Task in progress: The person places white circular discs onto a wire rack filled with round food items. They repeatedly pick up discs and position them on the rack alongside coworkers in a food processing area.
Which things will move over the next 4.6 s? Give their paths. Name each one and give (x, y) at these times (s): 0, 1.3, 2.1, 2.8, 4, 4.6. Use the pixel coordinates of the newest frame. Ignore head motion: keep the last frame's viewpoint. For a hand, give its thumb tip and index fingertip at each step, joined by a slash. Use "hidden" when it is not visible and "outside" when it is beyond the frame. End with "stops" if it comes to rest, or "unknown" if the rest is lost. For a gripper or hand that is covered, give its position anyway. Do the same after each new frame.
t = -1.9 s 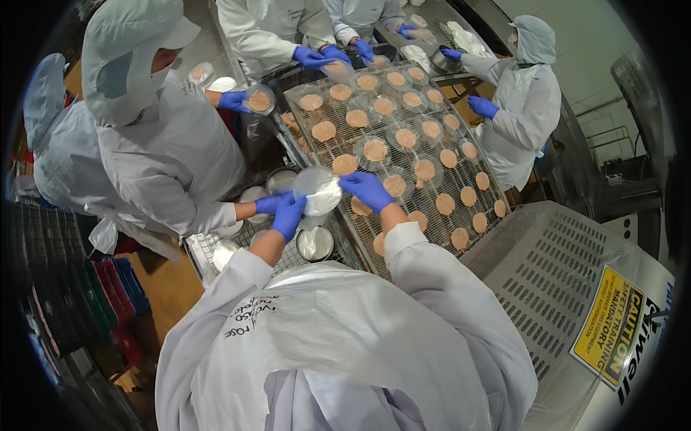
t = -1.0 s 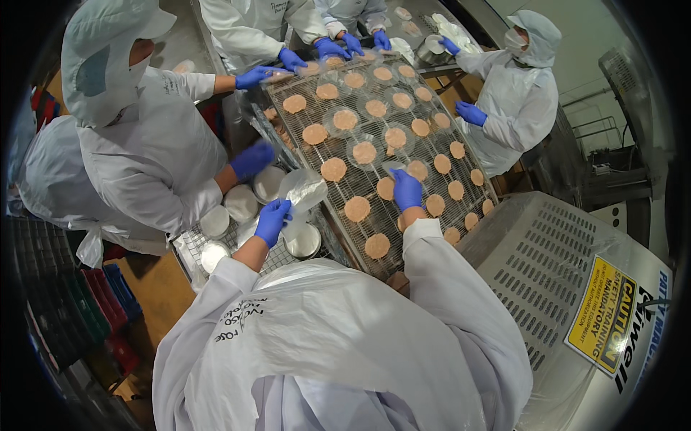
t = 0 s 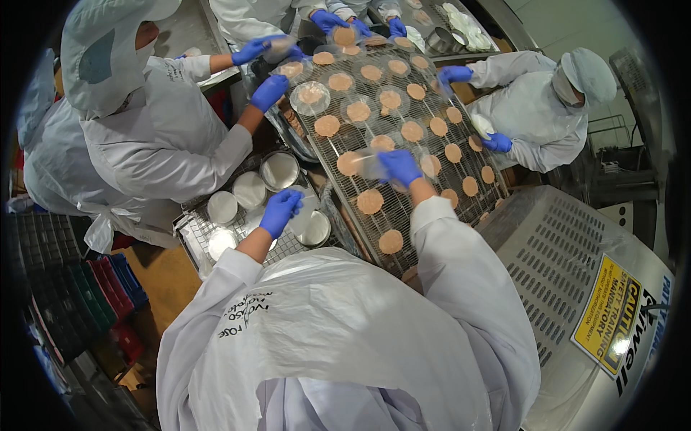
thin stack of translucent discs: hidden (279, 186) (279, 186) (313, 154) (340, 111) (313, 123)
clear plastic disc: hidden hidden hidden hidden (444, 114) (401, 121)
left hand: (300, 195)/(303, 197) (253, 176)/(255, 176) (273, 208)/(274, 211) (297, 171)/(296, 175) (322, 133)/(318, 131) (302, 143)/(299, 142)
right hand: (382, 154)/(377, 160) (434, 147)/(435, 144) (274, 217)/(271, 204) (316, 162)/(318, 158) (433, 123)/(431, 115) (370, 111)/(367, 104)

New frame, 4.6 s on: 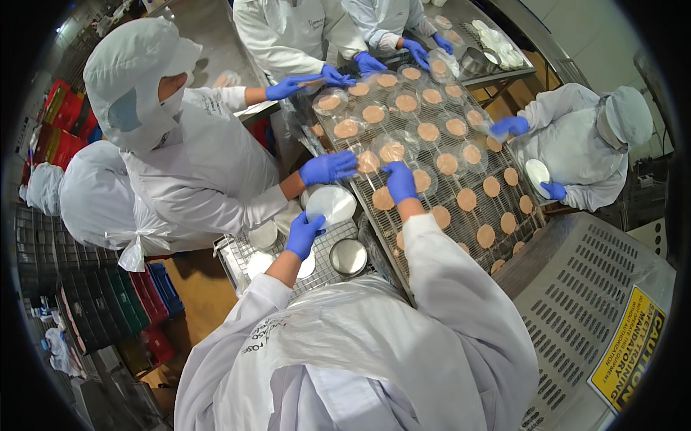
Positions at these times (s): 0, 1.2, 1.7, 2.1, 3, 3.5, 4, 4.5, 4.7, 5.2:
thin stack of translucent discs: (330, 206) (365, 194) (361, 202) (360, 207) hidden hidden hidden hidden hidden hidden
small stack of white discs: (303, 263) (303, 263) (303, 263) (303, 263) (303, 263) (303, 263) (259, 214) (272, 196) (284, 207) (293, 216)
clear plastic disc: hidden hidden hidden hidden hidden hidden hidden hidden (329, 148) (375, 161)
left hand: (324, 216)/(323, 211) (350, 199)/(349, 198) (347, 207)/(343, 210) (343, 207)/(342, 211) (308, 201)/(312, 202) (256, 216)/(247, 214) (255, 212)/(252, 207) (273, 200)/(271, 194) (281, 200)/(276, 194) (281, 210)/(279, 209)
right hand: (391, 172)/(388, 164) (385, 185)/(384, 182) (428, 198)/(429, 192) (440, 197)/(438, 198) (459, 207)/(463, 198) (280, 171)/(275, 163) (263, 192)/(261, 186) (282, 182)/(283, 184) (340, 148)/(339, 147) (375, 161)/(376, 158)

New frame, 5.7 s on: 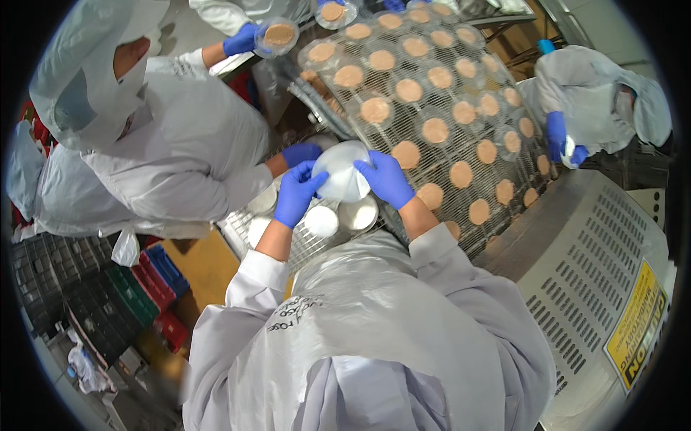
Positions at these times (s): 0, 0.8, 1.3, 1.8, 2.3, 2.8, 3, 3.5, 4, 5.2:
small stack of white discs: (344, 171) (436, 155) (414, 168) (422, 183) (428, 194) (421, 190) (427, 188) hidden hidden hidden
stack of white discs: (321, 222) (321, 222) (321, 222) (321, 222) (321, 222) (321, 222) (321, 222) (321, 222) (321, 222) (351, 164)
left hand: (327, 175)/(326, 172) (420, 161)/(416, 161) (405, 175)/(402, 169) (406, 187)/(401, 187) (418, 193)/(414, 190) (409, 192)/(407, 190) (415, 196)/(413, 190) (370, 185)/(370, 183) (285, 209)/(282, 208) (348, 157)/(344, 151)
right hand: (365, 163)/(365, 155) (454, 152)/(453, 146) (503, 172)/(504, 159) (507, 173)/(504, 172) (464, 195)/(461, 189) (534, 191)/(536, 184) (499, 200)/(498, 194) (520, 179)/(515, 179) (438, 190)/(449, 182) (369, 158)/(372, 145)

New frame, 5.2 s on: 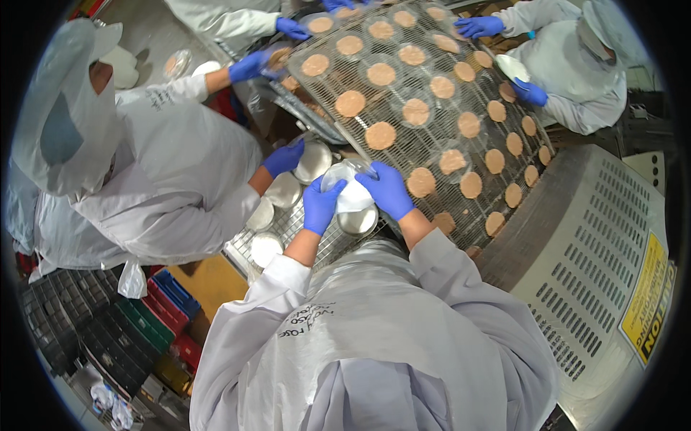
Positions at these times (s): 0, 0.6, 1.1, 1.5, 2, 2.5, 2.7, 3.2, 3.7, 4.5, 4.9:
stack of white discs: (349, 189) (402, 172) (437, 173) (429, 184) (426, 190) (448, 170) (436, 161) (431, 163) (442, 172) (434, 166) (422, 166)
clear plastic disc: hidden hidden hidden hidden hidden hidden (528, 154) (560, 155) (560, 155) (560, 155) hidden
left hand: (345, 183)/(341, 176) (391, 176)/(388, 167) (425, 180)/(417, 165) (422, 182)/(413, 171) (414, 186)/(406, 174) (426, 177)/(420, 172) (413, 169)/(408, 169) (411, 170)/(407, 161) (423, 173)/(418, 171) (416, 176)/(410, 171) (402, 177)/(398, 171)
right hand: (366, 181)/(368, 166) (500, 150)/(498, 141) (471, 158)/(467, 152) (498, 160)/(501, 154) (498, 161)/(500, 152) (468, 154)/(463, 151) (508, 143)/(508, 143) (478, 167)/(477, 164) (460, 163)/(457, 164) (496, 175)/(496, 166) (494, 180)/(492, 174)

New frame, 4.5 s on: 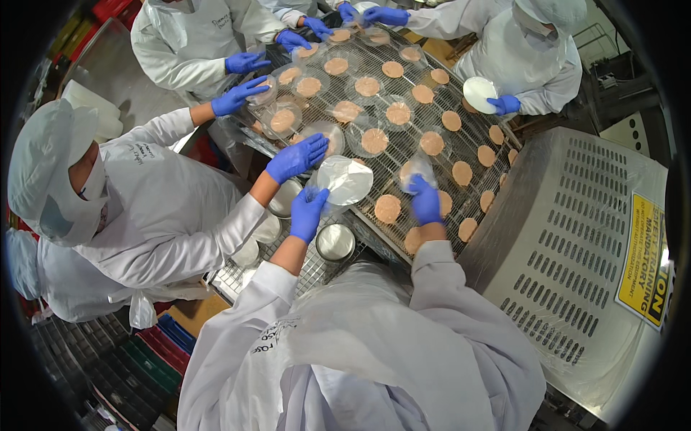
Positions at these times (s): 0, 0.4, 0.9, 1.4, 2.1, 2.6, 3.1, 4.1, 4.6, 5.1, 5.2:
stack of white discs: (344, 180) (338, 182) (333, 188) (334, 181) (328, 198) (332, 194) (318, 201) (331, 207) (308, 196) (315, 207) (309, 209)
clear plastic disc: hidden hidden hidden hidden hidden hidden hidden (426, 189) (393, 164) hidden hidden
left hand: (327, 191)/(325, 188) (319, 194)/(318, 190) (316, 200)/(314, 197) (316, 193)/(315, 191) (312, 209)/(310, 206) (316, 205)/(316, 205) (304, 215)/(305, 210) (323, 210)/(327, 200) (301, 196)/(307, 192) (306, 208)/(311, 208) (304, 211)/(310, 211)
right hand: (425, 178)/(426, 170) (426, 183)/(425, 178) (466, 177)/(465, 172) (389, 159)/(390, 150) (437, 153)/(436, 150) (440, 172)/(448, 160) (359, 141)/(358, 137) (418, 193)/(426, 187) (435, 171)/(440, 160) (372, 178)/(370, 166) (360, 196)/(354, 185)

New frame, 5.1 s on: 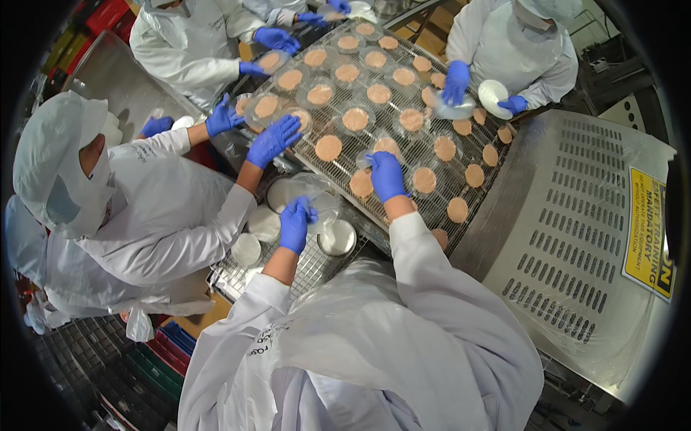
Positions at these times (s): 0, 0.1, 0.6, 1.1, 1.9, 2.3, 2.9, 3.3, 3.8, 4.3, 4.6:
stack of white discs: (314, 199) (309, 202) (367, 207) hidden hidden hidden hidden hidden hidden hidden hidden
thick stack of white discs: (337, 237) (337, 237) (337, 237) (337, 237) (351, 236) (339, 245) (373, 229) (374, 227) (367, 224) (350, 234) (352, 228)
clear plastic disc: hidden hidden hidden hidden hidden hidden hidden (434, 166) (470, 171) (457, 158) hidden
left hand: (305, 201)/(311, 201) (303, 204)/(310, 204) (362, 210)/(362, 201) (329, 217)/(329, 213) (322, 246)/(323, 245) (319, 230)/(333, 230) (375, 233)/(368, 224) (375, 234)/(368, 226) (366, 230)/(359, 222) (346, 241)/(338, 234) (349, 238)/(339, 231)
right hand: (372, 168)/(369, 156) (360, 187)/(354, 176) (375, 209)/(372, 208) (448, 164)/(448, 154) (352, 230)/(352, 228) (349, 242)/(350, 231) (464, 151)/(468, 144) (447, 160)/(445, 160) (455, 171)/(459, 159) (439, 175)/(439, 166) (376, 215)/(378, 203)

